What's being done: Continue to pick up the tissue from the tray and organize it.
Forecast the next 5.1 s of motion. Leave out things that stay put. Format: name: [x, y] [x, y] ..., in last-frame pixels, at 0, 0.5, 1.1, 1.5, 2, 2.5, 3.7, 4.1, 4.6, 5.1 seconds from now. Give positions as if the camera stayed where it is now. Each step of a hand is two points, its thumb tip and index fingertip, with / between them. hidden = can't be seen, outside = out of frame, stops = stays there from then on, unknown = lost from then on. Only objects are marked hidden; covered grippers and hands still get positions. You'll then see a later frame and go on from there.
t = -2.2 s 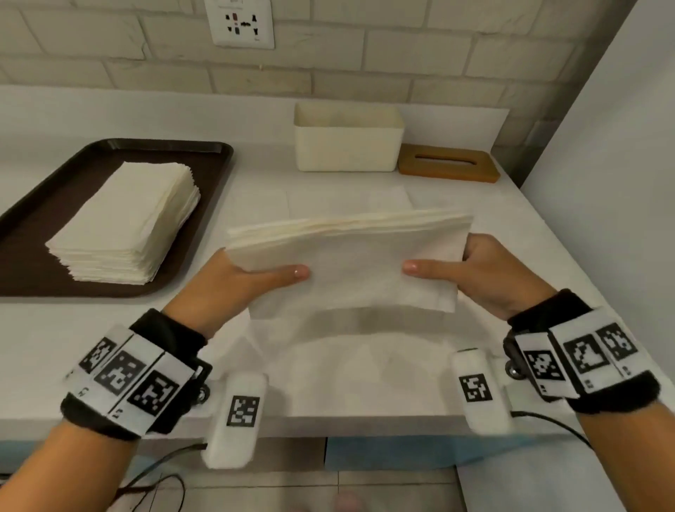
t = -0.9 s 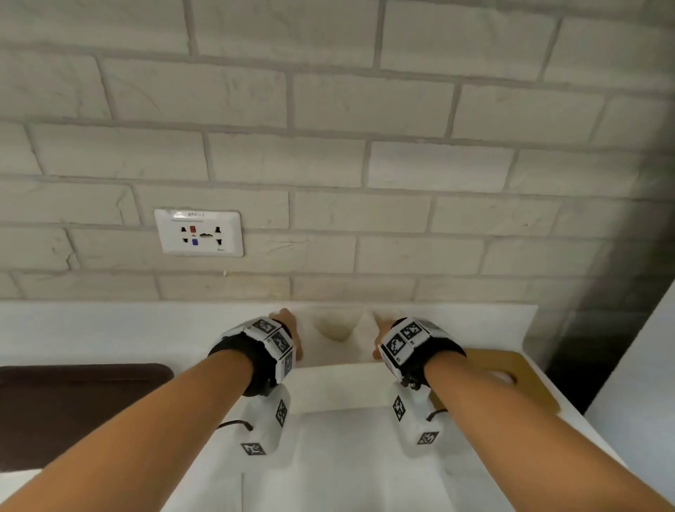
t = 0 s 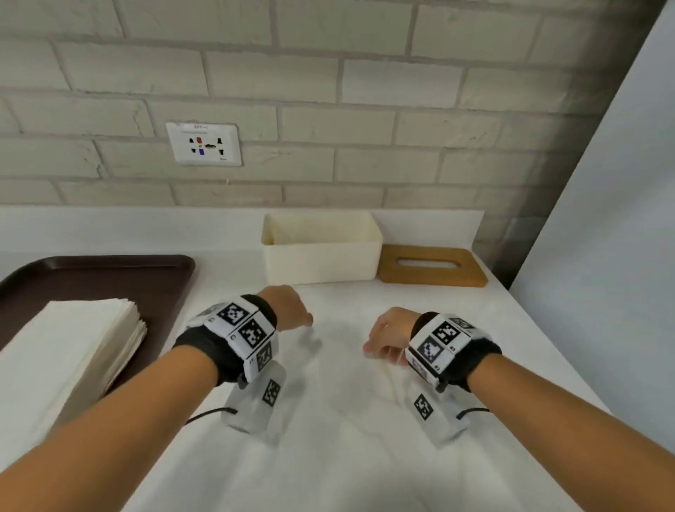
bunch of white tissues: hidden [352, 347] [370, 271] [343, 336] [320, 350] [279, 334] [268, 272] [319, 290] [213, 324] [181, 329]
left hand: [313, 313]/[297, 313] [307, 387]/[279, 383] [297, 394]/[270, 358] [283, 367]/[274, 372] [288, 341]/[285, 318] [238, 296]/[267, 300] [157, 283]/[178, 277] [272, 236]/[326, 251] [204, 284]/[205, 284] [164, 297]/[171, 293]
right hand: [364, 350]/[378, 353] [356, 354]/[372, 342] [391, 243]/[382, 234] [351, 309]/[347, 301] [329, 317]/[324, 309] [281, 300]/[278, 301] [271, 265]/[268, 239] [313, 283]/[320, 279] [270, 489]/[264, 439] [276, 429]/[269, 412]

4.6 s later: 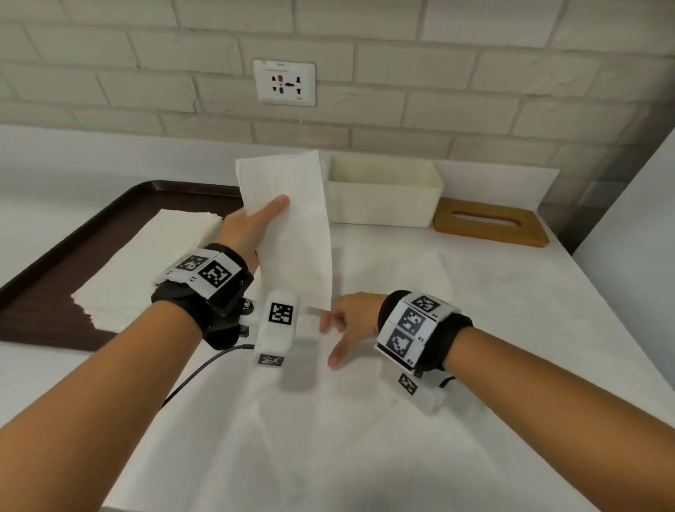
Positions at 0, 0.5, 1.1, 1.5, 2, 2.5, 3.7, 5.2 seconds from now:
bunch of white tissues: [290, 232] [266, 231] [369, 237] [309, 255] [262, 260] [319, 283] [340, 256] [348, 263]
left hand: [287, 196]/[285, 199] [257, 200]/[260, 202] [328, 173]/[381, 193] [310, 225]/[308, 223] [245, 221]/[253, 223] [316, 245]/[314, 243] [339, 228]/[332, 229] [342, 227]/[351, 236]
right hand: [326, 364]/[321, 333] [334, 321]/[329, 308] [380, 231]/[381, 226] [339, 374]/[346, 347] [334, 268]/[322, 238] [332, 312]/[330, 288] [412, 258]/[432, 267] [345, 220]/[365, 251]

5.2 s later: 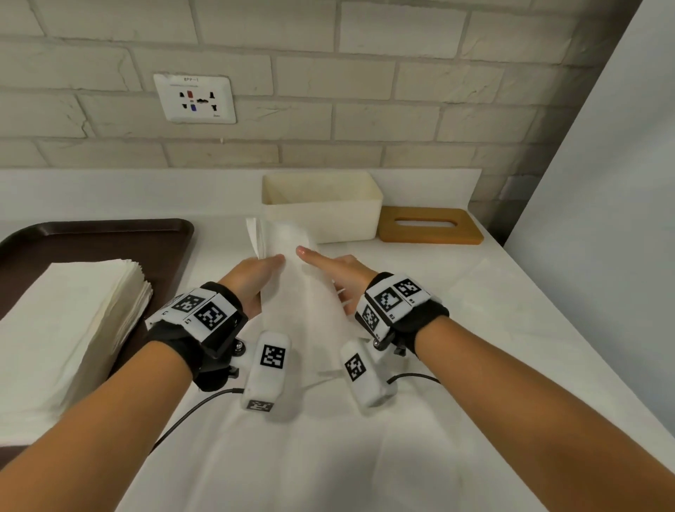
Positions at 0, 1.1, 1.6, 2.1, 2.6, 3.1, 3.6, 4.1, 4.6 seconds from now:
bunch of white tissues: [297, 296] [244, 285] [253, 304] [278, 297] [315, 268] [318, 263] [363, 270] [447, 279] [440, 288]
single white tissue sheet: hidden [335, 297] [336, 300] [326, 212] [326, 251] hidden hidden hidden hidden
left hand: [286, 257]/[297, 264] [229, 258]/[237, 263] [232, 270]/[239, 273] [255, 253]/[269, 258] [302, 227]/[325, 231] [313, 219]/[327, 231] [366, 226]/[367, 238] [434, 237]/[436, 237] [462, 220]/[477, 247]
right hand: [287, 251]/[314, 277] [327, 279]/[335, 276] [344, 299]/[359, 290] [329, 199]/[323, 194] [319, 248]/[321, 243] [305, 251]/[329, 240] [376, 231]/[377, 238] [543, 362]/[556, 362] [426, 261]/[427, 251]

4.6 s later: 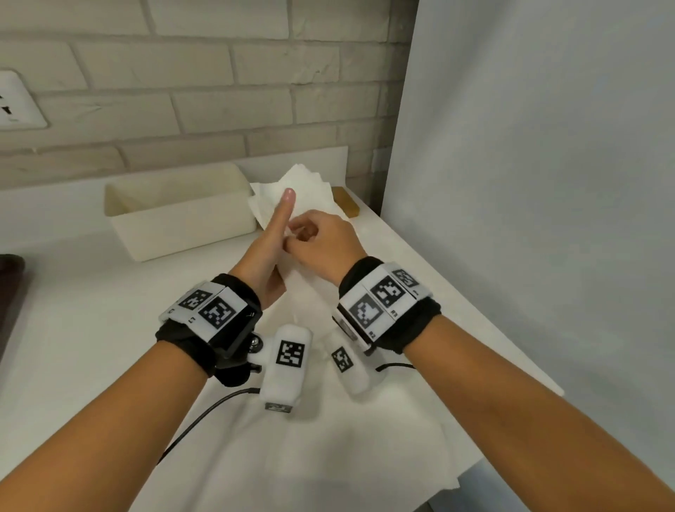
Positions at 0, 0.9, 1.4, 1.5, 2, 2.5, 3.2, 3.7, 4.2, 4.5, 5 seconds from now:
bunch of white tissues: [301, 264] [222, 279] [277, 266] [284, 266] [275, 285] [277, 286] [288, 327] [235, 325] [216, 346] [220, 352] [233, 330]
left hand: [299, 195]/[328, 219] [189, 241]/[204, 242] [250, 218]/[271, 221] [260, 215]/[281, 215] [257, 207]/[280, 221] [246, 304]/[231, 288] [249, 349]/[250, 329] [210, 324]/[221, 292] [207, 295]/[200, 264] [195, 306]/[203, 284] [204, 293]/[207, 273]
right hand: [281, 241]/[284, 232] [363, 300]/[372, 287] [292, 219]/[288, 201] [282, 230]/[281, 214] [266, 228]/[274, 204] [294, 240]/[291, 216] [271, 272]/[276, 251] [246, 333]/[250, 303] [198, 320]/[203, 282] [222, 332]/[225, 309] [230, 316]/[237, 293]

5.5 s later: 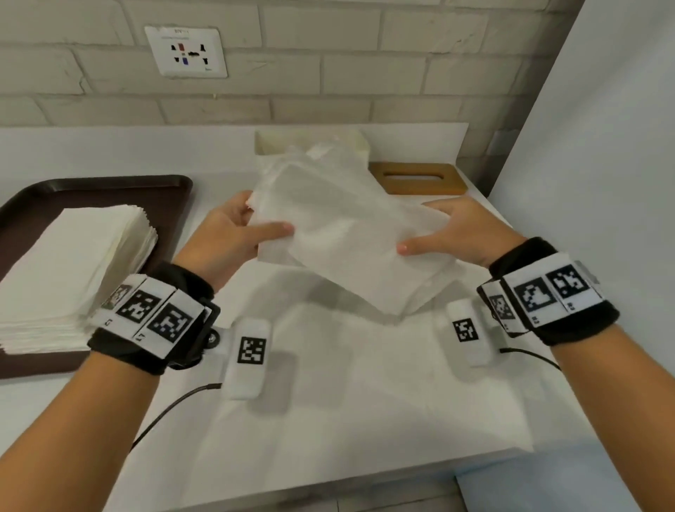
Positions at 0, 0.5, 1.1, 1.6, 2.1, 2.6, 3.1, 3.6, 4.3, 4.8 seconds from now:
bunch of white tissues: [348, 232] [321, 348] [332, 415] [340, 410] [344, 359] [344, 391] [341, 384] [335, 403] [351, 297] [344, 338]
left hand: [289, 221]/[286, 195] [272, 354]/[265, 339] [275, 435]/[259, 373] [279, 430]/[267, 373] [276, 403]/[269, 345] [290, 410]/[297, 371] [290, 412]/[298, 362] [286, 418]/[281, 366] [323, 246]/[341, 250] [330, 297]/[340, 300]
right hand: [395, 243]/[396, 225] [379, 338]/[378, 295] [399, 417]/[401, 360] [401, 395]/[405, 371] [414, 344]/[416, 340] [404, 382]/[400, 354] [400, 386]/[393, 352] [385, 394]/[378, 351] [403, 326]/[397, 301] [401, 304]/[400, 288]

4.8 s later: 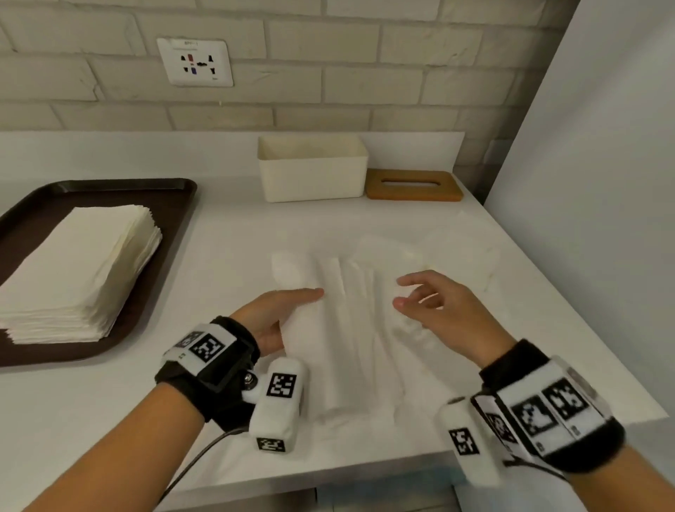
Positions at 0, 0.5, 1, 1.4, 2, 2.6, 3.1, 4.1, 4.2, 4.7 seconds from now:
bunch of white tissues: [337, 333] [330, 346] [335, 336] [336, 339] [337, 340] [338, 339] [338, 336] [351, 272] [347, 285] [315, 383]
left hand: [325, 293]/[335, 297] [328, 283]/[338, 299] [317, 280]/[338, 299] [303, 296]/[320, 302] [306, 281]/[324, 293] [267, 257]/[323, 282] [292, 272]/[319, 294] [319, 303]/[314, 290] [298, 291]/[293, 280] [265, 377]/[266, 349]
right hand: [392, 299]/[392, 285] [322, 306]/[348, 310] [355, 302]/[363, 296] [350, 296]/[371, 273] [337, 258]/[335, 252] [286, 273]/[283, 266] [322, 258]/[317, 249] [379, 212]/[365, 194] [406, 238]/[397, 220] [381, 360]/[388, 332]

